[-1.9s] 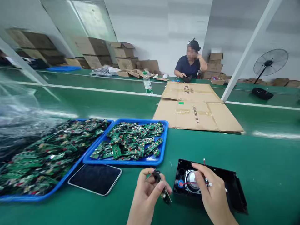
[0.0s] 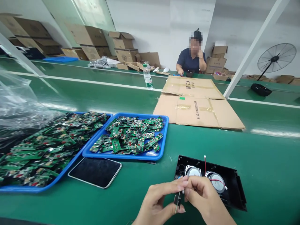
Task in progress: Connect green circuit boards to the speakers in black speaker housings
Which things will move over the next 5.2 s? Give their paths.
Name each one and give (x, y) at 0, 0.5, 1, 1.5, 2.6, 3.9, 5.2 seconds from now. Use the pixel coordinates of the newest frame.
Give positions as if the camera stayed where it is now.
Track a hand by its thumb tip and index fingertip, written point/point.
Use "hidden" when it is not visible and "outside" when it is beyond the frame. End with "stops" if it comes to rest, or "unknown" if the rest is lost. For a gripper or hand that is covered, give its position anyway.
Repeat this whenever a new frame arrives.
green circuit board: (179, 195) (178, 194) (185, 191) (191, 189) (196, 184) (193, 178) (197, 178)
left hand: (188, 206)/(182, 190) (187, 202)/(182, 184) unknown
right hand: (181, 187)/(189, 200) (180, 188)/(185, 201) (221, 183)/(224, 182) (216, 180)/(209, 181) (206, 180)/(205, 189) (204, 175)/(202, 169) (206, 186)/(200, 188)

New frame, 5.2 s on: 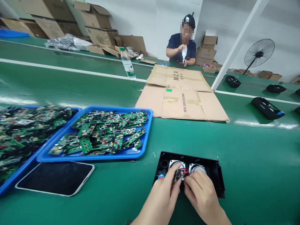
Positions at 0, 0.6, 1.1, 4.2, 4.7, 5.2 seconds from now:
black speaker housing: hidden hidden hidden (193, 99) (189, 128) (201, 176)
left hand: (179, 179)/(183, 165) (181, 182)/(189, 171) (179, 183)/(188, 173) unknown
right hand: (187, 181)/(182, 183) (186, 178)/(186, 183) (185, 175)/(187, 182) (184, 114)/(186, 111) (201, 136)/(194, 136) (179, 179)/(183, 180)

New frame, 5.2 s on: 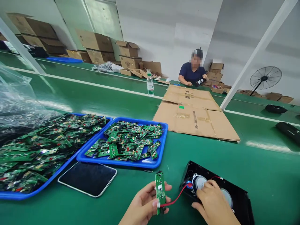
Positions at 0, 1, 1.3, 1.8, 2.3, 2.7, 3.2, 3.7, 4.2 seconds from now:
green circuit board: hidden (158, 190) (163, 190) (164, 190) (167, 191) (175, 206) (176, 213) (170, 190) (174, 192)
right hand: (194, 195)/(199, 198) (176, 205)/(175, 205) (177, 201)/(177, 211) (178, 199)/(179, 208) (180, 200)/(179, 209) (176, 211)/outside (185, 210)/(182, 210) (195, 195)/(190, 194) (187, 196)/(184, 201)

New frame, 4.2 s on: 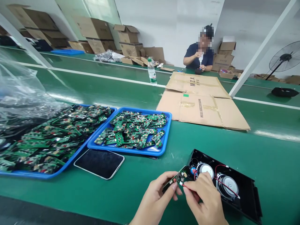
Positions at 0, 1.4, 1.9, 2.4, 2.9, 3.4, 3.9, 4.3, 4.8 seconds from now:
green circuit board: (177, 179) (179, 189) (181, 187) (207, 192) (206, 167) (206, 172) (207, 173) (208, 173) (210, 175)
left hand: (177, 183)/(180, 179) (182, 196)/(190, 180) (182, 194)/(186, 179) (215, 193)/(210, 182) (210, 173)/(209, 168) (210, 174)/(212, 175) (212, 176)/(215, 181) (212, 176)/(215, 183) (212, 176)/(213, 180)
right hand: (190, 185)/(186, 189) (190, 187)/(184, 193) (202, 185)/(199, 182) (239, 188)/(239, 197) (224, 174)/(219, 176) (217, 176)/(214, 183) (216, 176)/(214, 175) (216, 176)/(212, 176) (233, 168)/(228, 171)

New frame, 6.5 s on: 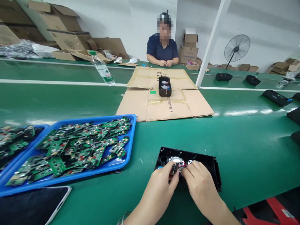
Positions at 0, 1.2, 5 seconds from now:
left hand: (177, 171)/(183, 170) (174, 170)/(171, 164) (109, 155)/(112, 147)
right hand: (186, 170)/(182, 176) (204, 171)/(203, 164) (152, 191)/(143, 194)

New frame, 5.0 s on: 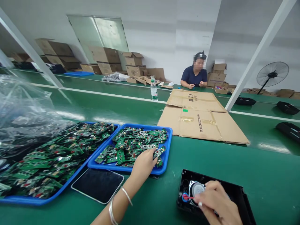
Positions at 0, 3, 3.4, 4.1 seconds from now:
green circuit board: (158, 153) hidden (151, 196) (175, 211)

